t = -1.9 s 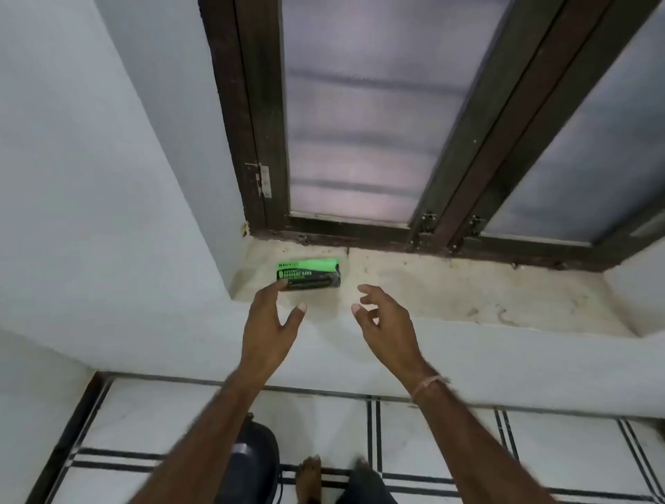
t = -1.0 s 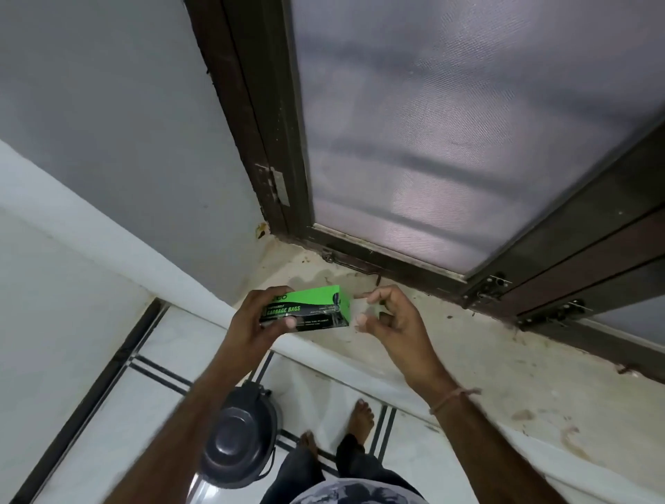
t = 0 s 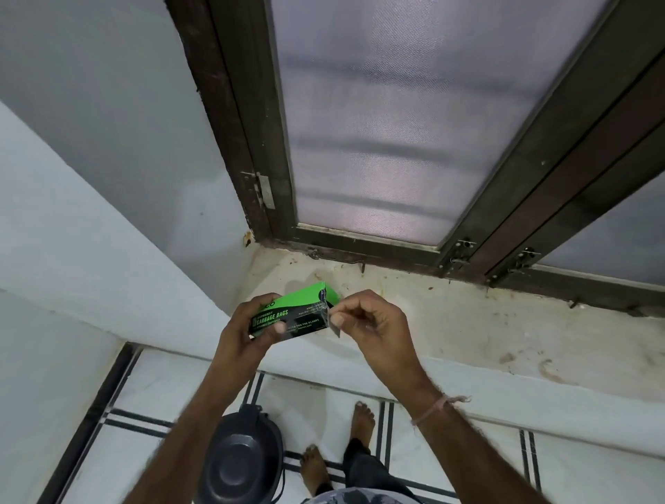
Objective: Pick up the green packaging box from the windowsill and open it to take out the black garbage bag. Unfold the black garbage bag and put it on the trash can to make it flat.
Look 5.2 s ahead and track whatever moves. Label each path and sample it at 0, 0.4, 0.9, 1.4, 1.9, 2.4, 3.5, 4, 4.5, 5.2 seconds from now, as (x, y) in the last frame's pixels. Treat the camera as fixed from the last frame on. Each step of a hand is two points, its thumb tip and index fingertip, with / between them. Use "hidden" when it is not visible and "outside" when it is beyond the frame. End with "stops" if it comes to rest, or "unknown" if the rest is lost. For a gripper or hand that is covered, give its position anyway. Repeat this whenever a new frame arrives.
green and black garbage bag box: (294, 313) (294, 317) (287, 318) (290, 323) (295, 315) (301, 306) (313, 289) stops
roll of black garbage bags: hidden hidden hidden hidden hidden (348, 302) (350, 293) (350, 332) (320, 354) (302, 359)
black garbage bag: hidden hidden hidden hidden hidden hidden hidden hidden (357, 350) (342, 350)
left hand: (283, 325)/(279, 299) (283, 328)/(282, 304) (274, 328)/(275, 301) (276, 332)/(285, 309) (282, 325)/(287, 299) (292, 314)/(290, 287) (332, 280)/(332, 272) (337, 295)/(346, 295) (325, 306)/(341, 313) (307, 312)/(324, 312)
right hand: (335, 314)/(336, 313) (326, 321)/(326, 304) (326, 322)/(331, 291) (325, 317)/(319, 308) (339, 302)/(337, 298) (356, 291)/(361, 291) (376, 295)/(367, 284) (360, 287)/(349, 305) (351, 287)/(344, 300) (327, 315)/(330, 333)

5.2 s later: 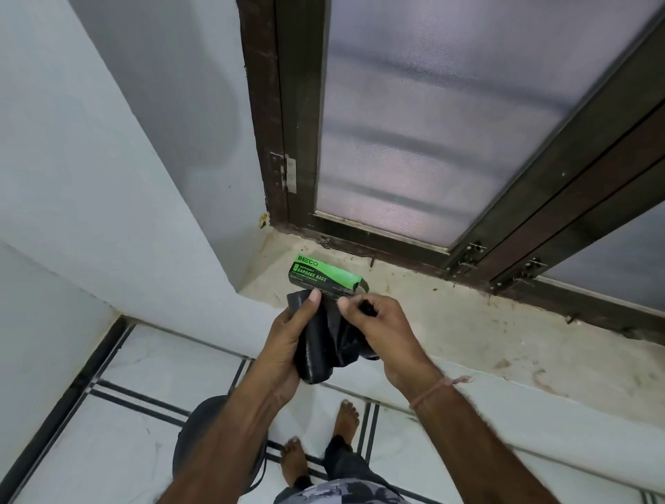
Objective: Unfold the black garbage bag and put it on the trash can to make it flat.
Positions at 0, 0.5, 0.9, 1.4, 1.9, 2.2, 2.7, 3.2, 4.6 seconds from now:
roll of black garbage bags: (311, 338) (310, 339) (309, 340) (308, 343) (312, 342) (310, 347) (313, 352) (325, 350) (318, 326)
black garbage bag: (350, 333) (350, 332) (349, 321) (347, 325) (351, 330) (351, 328) (354, 339) (355, 334) (363, 313)
left hand: (320, 293)/(334, 296) (315, 298)/(335, 300) (308, 294)/(331, 296) (305, 290)/(328, 299) (291, 290)/(329, 301) (308, 292)/(327, 305) (321, 304)/(331, 311) (329, 299)/(336, 308) (307, 282)/(314, 292)
right hand: (340, 298)/(340, 316) (337, 295)/(332, 306) (361, 281)/(344, 293) (364, 290)/(351, 295) (350, 297)/(349, 307) (358, 291)/(344, 295) (337, 307)/(337, 307) (338, 302)/(342, 306) (368, 278)/(363, 284)

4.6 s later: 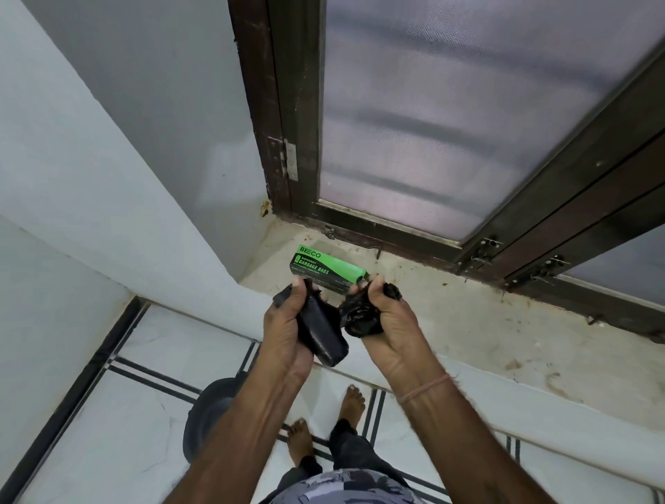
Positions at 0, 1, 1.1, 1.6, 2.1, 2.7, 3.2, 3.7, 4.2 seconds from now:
green and black garbage bag box: (327, 269) (327, 269) (327, 269) (327, 269) (329, 267) (323, 271) (329, 281) (332, 286) (334, 289)
roll of black garbage bags: (315, 324) (329, 303) (330, 303) (393, 284) (403, 281) (392, 282) (379, 286) hidden hidden
black garbage bag: (364, 311) (379, 356) (375, 356) (424, 338) (427, 332) (434, 328) (415, 332) (400, 307) (400, 307)
left hand: (305, 277)/(312, 287) (315, 260)/(327, 273) (318, 259)/(328, 273) (344, 268)/(327, 240) (337, 283)/(329, 253) (329, 289)/(328, 254) (332, 299)/(333, 265) (340, 305)/(333, 269) (340, 308)/(335, 272)
right hand: (370, 274)/(365, 280) (348, 306)/(336, 307) (349, 300)/(337, 299) (414, 287)/(405, 279) (422, 285)/(416, 276) (415, 280)/(406, 269) (394, 282)/(385, 274) (377, 291)/(373, 274) (374, 296)/(373, 277)

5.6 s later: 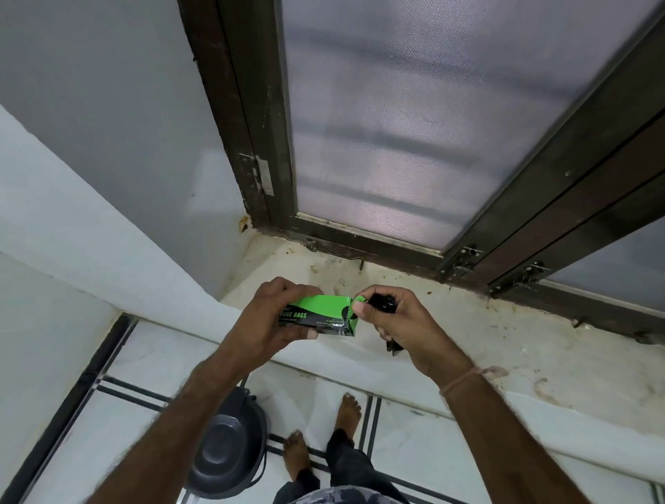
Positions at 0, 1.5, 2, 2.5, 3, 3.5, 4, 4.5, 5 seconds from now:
green and black garbage bag box: (316, 314) (312, 289) stops
black garbage bag: (387, 313) (296, 345) (126, 479) outside outside outside outside outside outside
left hand: (318, 329)/(320, 291) (297, 321)/(306, 320) (76, 449)/(107, 445) outside outside outside outside outside outside
right hand: (355, 306)/(354, 308) (302, 299)/(274, 313) (126, 441)/(136, 466) outside outside outside outside outside outside

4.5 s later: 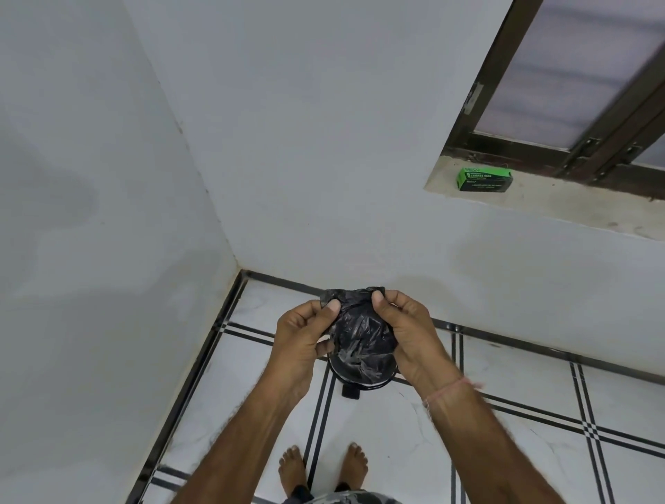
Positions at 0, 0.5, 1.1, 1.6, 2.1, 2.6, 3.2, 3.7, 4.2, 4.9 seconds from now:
black garbage bag: (361, 333) (349, 346) (370, 348) (366, 364) (367, 346) (358, 332) (351, 325) (364, 325) (353, 340) (341, 251)
left hand: (341, 305)/(341, 317) (338, 295)/(355, 301) (317, 327)/(342, 347) (385, 327)/(386, 335) (363, 310)/(373, 325) (297, 299)/(326, 304) (310, 290)/(334, 303) (329, 316)/(346, 334) (266, 322)/(289, 329) (290, 230)/(303, 232)
right hand: (370, 296)/(367, 297) (357, 300)/(358, 313) (417, 289)/(399, 299) (392, 276)/(380, 296) (376, 301)/(368, 311) (407, 316)/(409, 311) (377, 300)/(368, 318) (394, 302)/(377, 312) (431, 307)/(427, 298) (400, 224)/(375, 251)

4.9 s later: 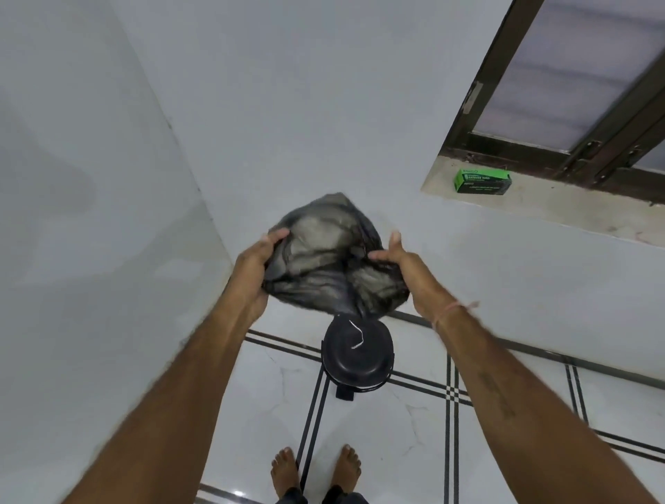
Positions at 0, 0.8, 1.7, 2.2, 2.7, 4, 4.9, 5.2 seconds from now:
black garbage bag: (332, 258) (329, 243) (331, 323) (354, 336) (354, 351) (359, 345) stops
left hand: (279, 236)/(293, 237) (262, 227)/(293, 240) (262, 274)/(293, 284) (312, 298)/(325, 307) (324, 316)/(332, 328) (346, 320)/(342, 319) (333, 311)/(333, 321) (339, 305)/(337, 317)
right hand: (394, 230)/(368, 257) (378, 224)/(378, 212) (393, 288)/(372, 296) (403, 309)/(384, 312) (391, 327)/(377, 332) (379, 333)/(382, 330) (385, 326)/(384, 338) (388, 318)/(386, 327)

